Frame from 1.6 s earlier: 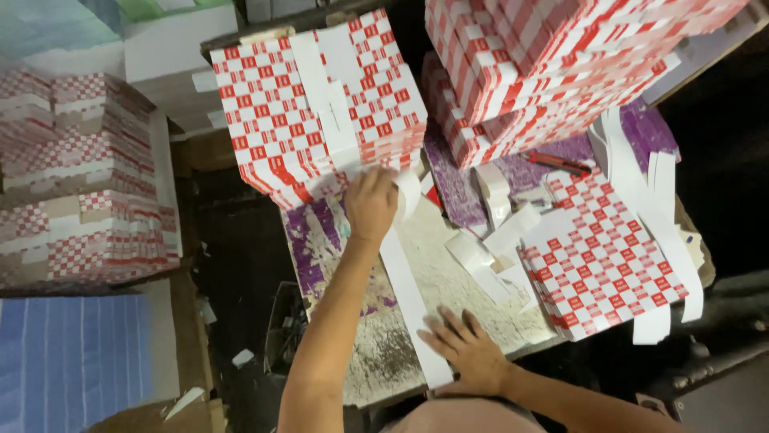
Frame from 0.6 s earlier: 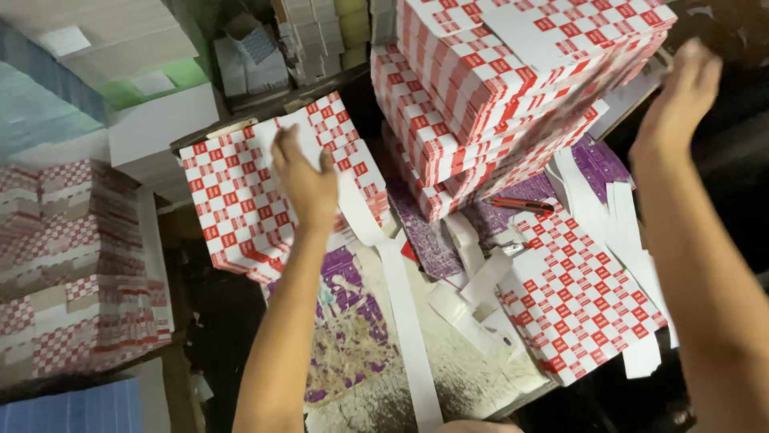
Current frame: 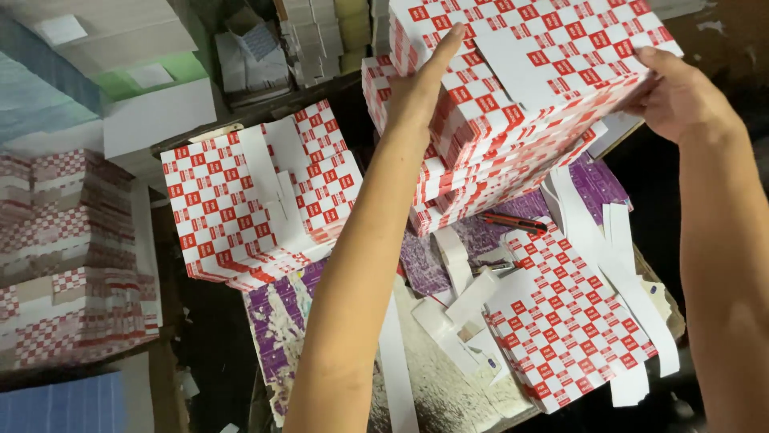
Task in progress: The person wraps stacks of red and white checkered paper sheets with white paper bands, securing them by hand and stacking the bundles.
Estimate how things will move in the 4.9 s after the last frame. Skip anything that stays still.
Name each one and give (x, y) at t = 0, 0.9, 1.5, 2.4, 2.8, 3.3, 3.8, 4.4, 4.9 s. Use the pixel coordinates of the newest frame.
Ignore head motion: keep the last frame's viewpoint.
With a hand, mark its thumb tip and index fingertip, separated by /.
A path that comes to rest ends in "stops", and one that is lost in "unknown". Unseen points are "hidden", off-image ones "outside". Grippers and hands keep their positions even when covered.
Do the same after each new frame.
stack of red and white checkered sheets: (535, 63) (413, 370) (358, 409) (359, 414) (370, 422) (386, 391) (378, 382) (367, 388) (367, 388)
long white paper band: (394, 355) (394, 355) (394, 355) (394, 355) (394, 355) (394, 355) (394, 355) (394, 355) outside
left hand: (458, 33)/(414, 40) outside/(274, 361) outside outside outside/(293, 401) (320, 382)/(309, 365) (329, 376)/(263, 350) outside/(363, 347) (385, 432)/(364, 346)
right hand: (645, 53)/(620, 55) (495, 381)/(496, 351) (450, 399)/(430, 347) (447, 389)/(437, 357) (469, 411)/(465, 357) (459, 383)/(454, 360) (451, 377)/(452, 349) outside outside

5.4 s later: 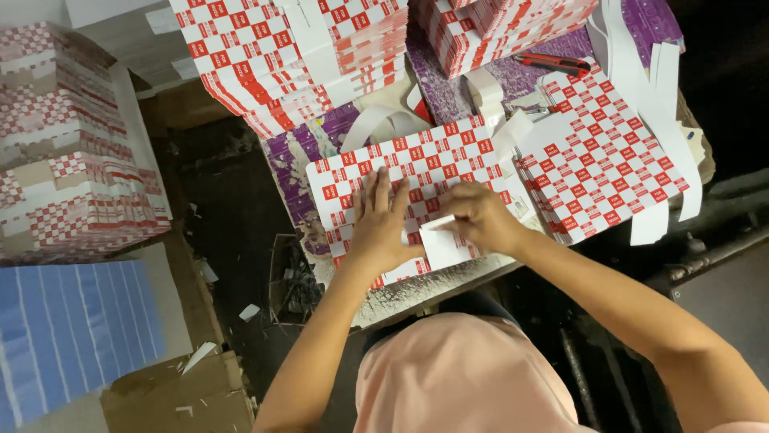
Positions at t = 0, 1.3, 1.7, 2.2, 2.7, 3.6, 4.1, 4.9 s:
long white paper band: (441, 244) (430, 235) (429, 204) (432, 234) (446, 250) stops
short white paper strip: hidden hidden hidden hidden (406, 120) (400, 72) (412, 118) (412, 118)
short glossy tape backing strip: (512, 132) (512, 132) (512, 132) (491, 119) (447, 81) (515, 141) (535, 148) (523, 138)
left hand: (422, 256)/(401, 181) (436, 230)/(399, 186) (436, 233)/(416, 177) (438, 222)/(403, 179) (419, 125)/(410, 131) (418, 107)/(416, 113) (508, 123)/(507, 132) (502, 139)/(507, 148)
right hand: (444, 231)/(437, 220) (396, 105)/(414, 100) (428, 226)/(418, 200) (499, 125)/(489, 130) (462, 94)/(461, 68) (520, 152)/(532, 152) (540, 163)/(541, 143) (518, 175)/(518, 162)

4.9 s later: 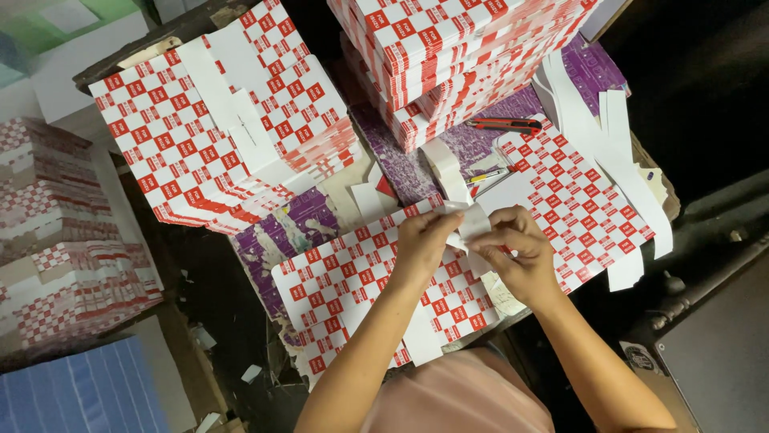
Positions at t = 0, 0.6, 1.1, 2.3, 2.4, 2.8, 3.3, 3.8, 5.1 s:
long white paper band: (421, 337) (416, 325) (365, 185) stops
short glossy tape backing strip: (471, 224) (530, 193) (414, 166) (398, 149) (385, 156) (373, 170) (395, 161) hidden (375, 177)
left hand: (457, 214)/(464, 219) (413, 184)/(420, 169) (355, 181)/(345, 171) (356, 183)/(351, 186) (356, 183)/(350, 186) (356, 184)/(350, 185) (359, 186)/(352, 178) (358, 190)/(351, 179) (357, 187)/(344, 179)
right hand: (476, 251)/(473, 241) (559, 199)/(567, 177) (421, 149)/(409, 149) (404, 160)/(393, 160) (393, 166)/(384, 168) (383, 179)/(381, 187) (399, 169)/(392, 165) (376, 176)/(376, 179) (383, 182)/(387, 181)

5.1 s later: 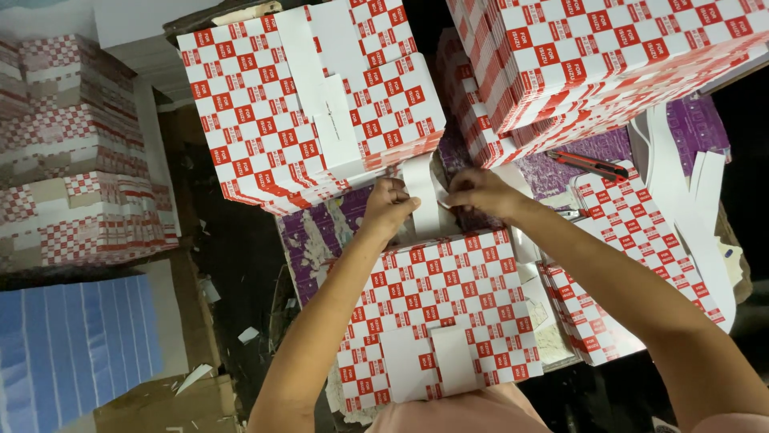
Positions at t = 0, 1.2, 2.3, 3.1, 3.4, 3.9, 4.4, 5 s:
long white paper band: (422, 197) (422, 196) (425, 196) (424, 195) (423, 194) (428, 184) (442, 270) (446, 303)
short glossy tape backing strip: (442, 196) (592, 223) stops
left hand: (418, 200)/(405, 187) (420, 202)/(408, 190) (422, 200)/(408, 189) (430, 204)/(408, 178) (429, 206)/(418, 182) (455, 284)/(431, 246) (469, 336)/(416, 272) (441, 308)/(447, 295)
right hand: (447, 201)/(450, 201) (438, 191)/(441, 179) (439, 207)/(434, 208) (425, 195)/(425, 196) (424, 195)/(424, 194) (427, 181)/(427, 178) (461, 279)/(456, 277) (449, 353)/(468, 296)

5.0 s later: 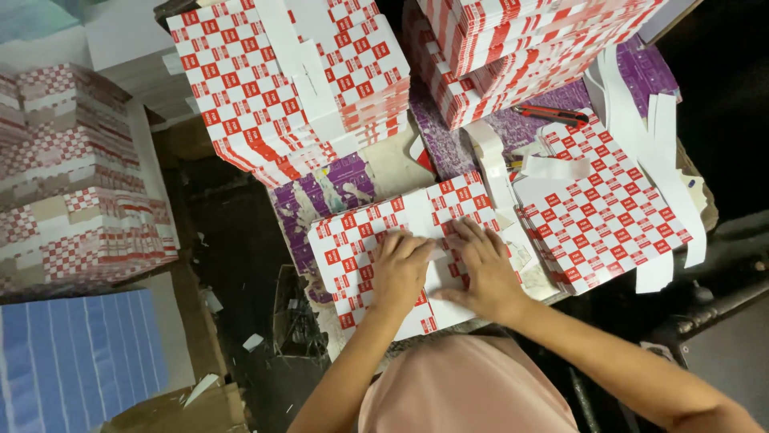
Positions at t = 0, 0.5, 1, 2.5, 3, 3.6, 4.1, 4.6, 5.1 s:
long curled strip of tape: (491, 162) (491, 162) (491, 162) (491, 162) (482, 164) (503, 175) (492, 167) (493, 169) (499, 172)
left hand: (426, 258)/(430, 244) (425, 258)/(428, 241) (424, 261)/(430, 248) (442, 302)/(428, 261) stops
right hand: (437, 296)/(448, 239) (428, 280)/(447, 222) (393, 203)/(417, 160) (530, 199)/(535, 187) (507, 171)/(502, 154) (532, 158)/(532, 149) (499, 177)/(506, 171) (501, 184)/(515, 159) (515, 232)/(515, 219)

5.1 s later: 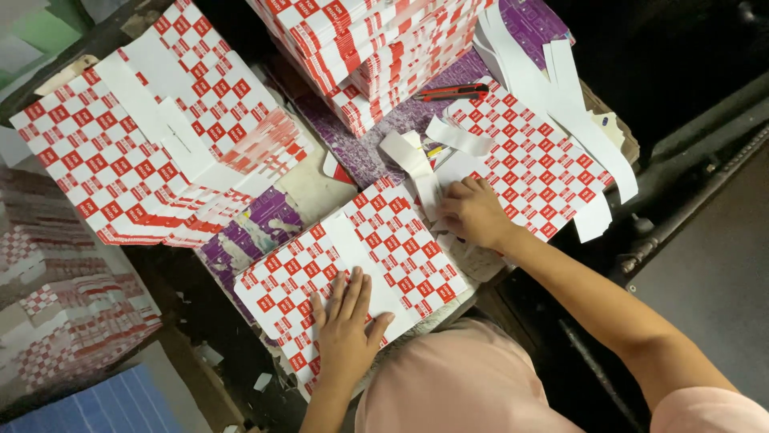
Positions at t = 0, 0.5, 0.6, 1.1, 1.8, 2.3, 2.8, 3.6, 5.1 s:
stack of red and white checkered sheets: (351, 279) (351, 279) (351, 279) (351, 279) (351, 279) (351, 279) (351, 279) (351, 279) (393, 352)
long white paper band: (362, 265) (362, 265) (362, 265) (362, 265) (362, 265) (362, 265) (362, 265) (362, 265) (424, 337)
long curled strip of tape: (416, 168) (407, 149) (405, 148) (409, 171) stops
small piece of clear tape: hidden hidden hidden hidden hidden (423, 162) (460, 219) (372, 278) (427, 336)
left hand: (392, 315)/(367, 278) (393, 313)/(367, 277) (394, 313)/(367, 277) (393, 311)/(366, 277) (393, 312)/(366, 276) (392, 312)/(365, 277) (392, 309)/(365, 273) (396, 313)/(349, 272) (340, 429)/(266, 390)
right hand: (448, 222)/(444, 210) (410, 192)/(425, 166) (407, 185)/(423, 161) (429, 123)/(418, 132) (432, 180)/(425, 165) (431, 168)/(423, 167) (468, 186)/(472, 176) (380, 285)/(366, 255) (481, 336)/(484, 257)

